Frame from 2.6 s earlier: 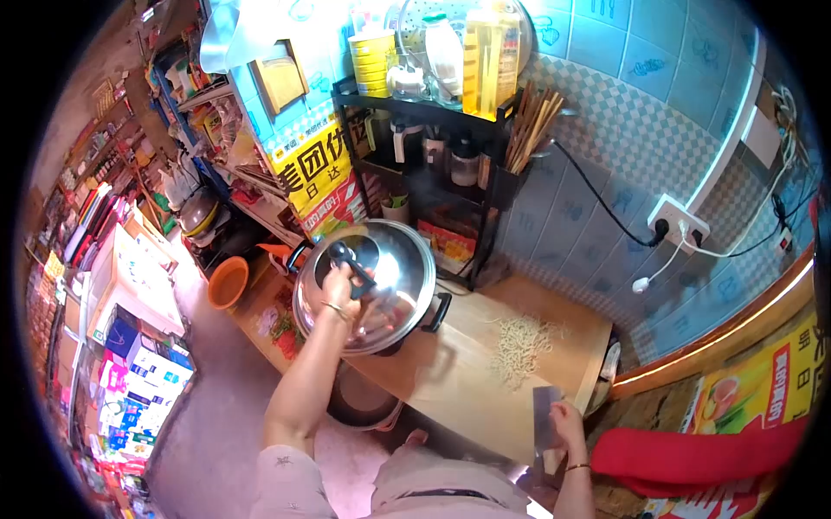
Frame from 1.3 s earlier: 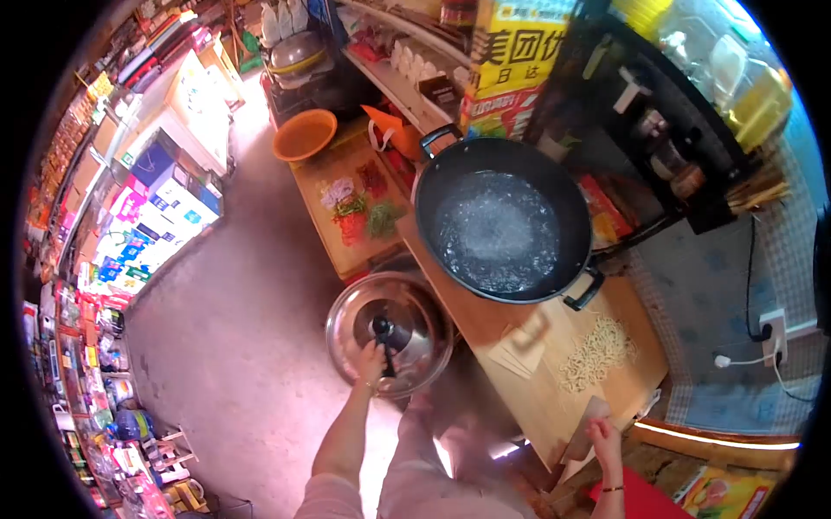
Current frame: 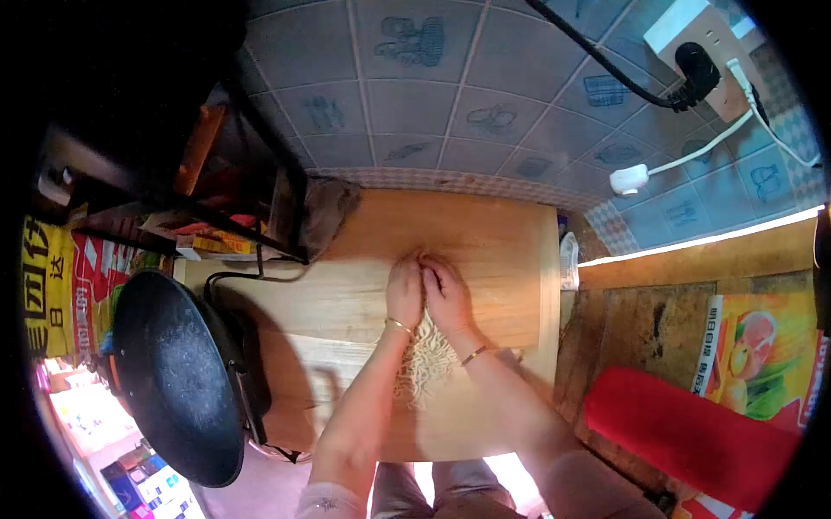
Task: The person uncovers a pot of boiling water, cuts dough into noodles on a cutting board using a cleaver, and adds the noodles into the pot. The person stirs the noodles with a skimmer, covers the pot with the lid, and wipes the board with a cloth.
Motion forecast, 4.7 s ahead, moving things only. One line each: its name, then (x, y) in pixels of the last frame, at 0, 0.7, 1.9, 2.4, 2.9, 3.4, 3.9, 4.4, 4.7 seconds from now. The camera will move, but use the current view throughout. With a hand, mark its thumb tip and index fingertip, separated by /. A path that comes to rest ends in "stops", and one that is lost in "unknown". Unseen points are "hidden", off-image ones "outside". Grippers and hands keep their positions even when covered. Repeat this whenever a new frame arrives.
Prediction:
large bunch of cut noodles: (423, 350) (416, 346) (151, 381) (191, 373) stops
left hand: (420, 268)/(413, 250) (396, 334)/(408, 317) (109, 390)/(117, 381) (133, 419)/(119, 399) (389, 403)/(378, 387) (386, 426)/(383, 416) (433, 356)/(400, 323) (439, 365)/(418, 326) (431, 344)/(410, 315)
right hand: (427, 272)/(426, 260) (432, 334)/(426, 320) (254, 434)/(238, 412) (393, 378)/(382, 342) (403, 379)/(395, 371) (226, 353)/(216, 354) (496, 226)/(502, 210) (437, 292)/(432, 269) (414, 252)/(407, 232)

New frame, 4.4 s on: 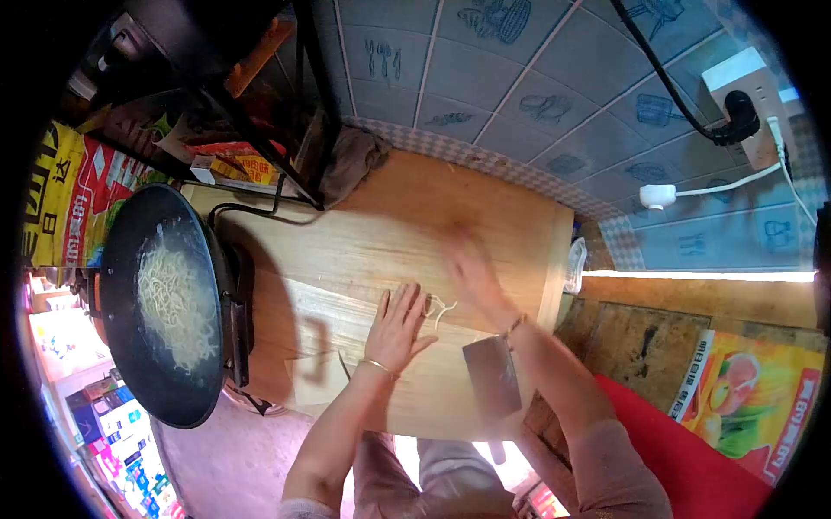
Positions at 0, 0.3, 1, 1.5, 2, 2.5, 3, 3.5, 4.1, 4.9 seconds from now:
orange plastic skimmer: hidden hidden hidden hidden hidden hidden hidden hidden (298, 446) (102, 310)
left hand: (435, 336)/(423, 292) (431, 313)/(417, 279) (370, 413)/(393, 408) (367, 411)/(395, 409) (365, 413)/(373, 418) (348, 423)/(358, 421) (355, 440)/(360, 434) (321, 453)/(323, 445) (138, 498)/(132, 488) (273, 501)/(276, 495)
right hand: (448, 262)/(447, 239) (433, 218)/(430, 197) (379, 421)/(373, 415) (467, 388)/(488, 364) (378, 448)/(368, 430) (374, 401)/(375, 398) (372, 294)/(376, 290) (356, 289)/(360, 284) (374, 514)/(373, 505) (156, 348)/(132, 325)

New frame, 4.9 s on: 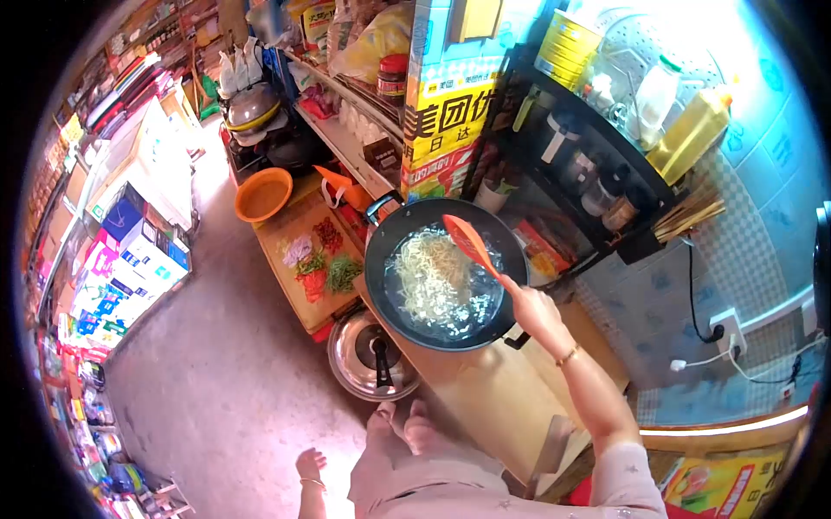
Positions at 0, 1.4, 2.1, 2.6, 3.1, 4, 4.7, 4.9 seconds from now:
steel cleaver: (554, 446) (554, 446) (554, 446) (554, 446) (554, 446) (554, 446) (570, 434) (545, 419)
orange plastic skimmer: (475, 248) (471, 317) (456, 270) (462, 267) (483, 292) (582, 343) stops
folded stack of dough sheets: (477, 385) (477, 385) (477, 385) (477, 385) (477, 385) (488, 397) (526, 413) (526, 413)
left hand: (310, 449)/(314, 447) (323, 424)/(329, 424) (318, 428)/(324, 428) (317, 418)/(322, 418) (380, 402)/(381, 399) (485, 417)/(499, 388) (530, 421)/(539, 416) (529, 421)/(537, 416)
right hand: (521, 300)/(504, 277) (553, 332)/(517, 322) (504, 309)/(490, 292) (509, 334)/(493, 306) (517, 380)/(511, 346) (570, 433)/(583, 427) (564, 450)/(569, 444) (549, 438)/(551, 439)

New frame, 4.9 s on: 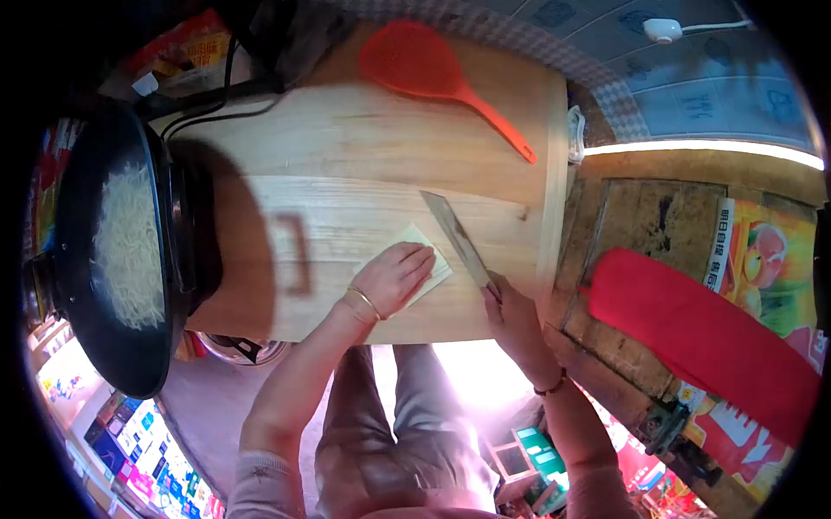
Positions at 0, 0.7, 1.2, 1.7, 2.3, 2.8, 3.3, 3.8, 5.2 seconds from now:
steel cleaver: (457, 241) (439, 252) (441, 253) (437, 244) (436, 244) (424, 242) (425, 247) (429, 255) (414, 242)
folded stack of dough sheets: (412, 265) (398, 270) (393, 276) (396, 275) (396, 279) (394, 279) (393, 282) (392, 287) (392, 296)
left hand: (425, 277)/(432, 260) (424, 275)/(430, 256) (423, 275)/(429, 260) (423, 277)/(426, 260) (420, 275)/(426, 260) (419, 277)/(426, 260) (418, 278)/(425, 262) (415, 280)/(422, 264) (412, 287)/(420, 272)
right hand: (482, 291)/(488, 284) (474, 302)/(485, 300) (472, 302)/(484, 303) (467, 293)/(478, 293) (464, 295)/(475, 293) (457, 288)/(469, 287) (454, 298)/(466, 296) (463, 311)/(475, 312) (448, 297)/(459, 292)

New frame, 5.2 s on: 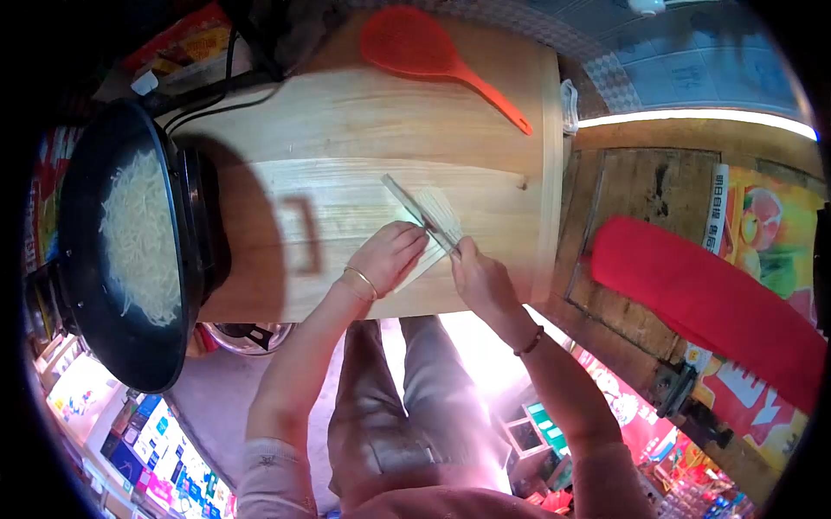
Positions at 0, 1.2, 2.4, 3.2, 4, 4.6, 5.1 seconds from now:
steel cleaver: (419, 215) (422, 219) (418, 224) (414, 235) (418, 218) (513, 175) (512, 176)
left hand: (420, 258)/(427, 243) (416, 257)/(422, 242) (413, 261)/(420, 248) (409, 263)/(416, 250) (406, 264)/(413, 252) (414, 212)/(408, 204) (416, 177)/(427, 181)
right hand: (456, 265)/(466, 260) (457, 263)/(466, 259) (457, 276)/(465, 270) (456, 288)/(460, 279) (453, 268)/(460, 258) (546, 223)/(544, 199) (430, 225)/(431, 193)

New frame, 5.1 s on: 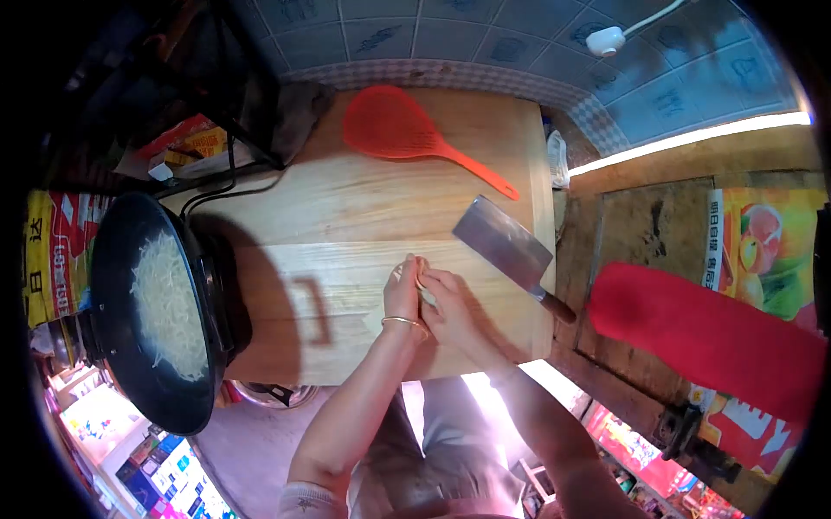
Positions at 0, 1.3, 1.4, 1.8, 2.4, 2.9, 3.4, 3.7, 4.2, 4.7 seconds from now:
small bunch of cut noodles: (422, 283) (406, 241) (407, 248) (388, 245) (386, 236) (384, 245) (359, 232) (356, 234) (380, 235) (361, 222)
left hand: (408, 257)/(418, 259) (406, 250)/(398, 221) (409, 250)/(408, 222) (365, 230)/(374, 210) (368, 234)/(368, 213) (398, 272)/(383, 220) (341, 222)/(355, 192) (359, 229)/(373, 209) (373, 253)/(355, 203) (363, 229)/(355, 204)
right hand: (421, 302)/(420, 273) (429, 298)/(442, 253) (437, 301)/(451, 262) (386, 265)/(376, 237) (388, 271)/(388, 231) (402, 257)/(394, 221) (359, 261)/(343, 238) (373, 233)/(364, 207) (391, 262)/(406, 208) (364, 226)/(360, 197)

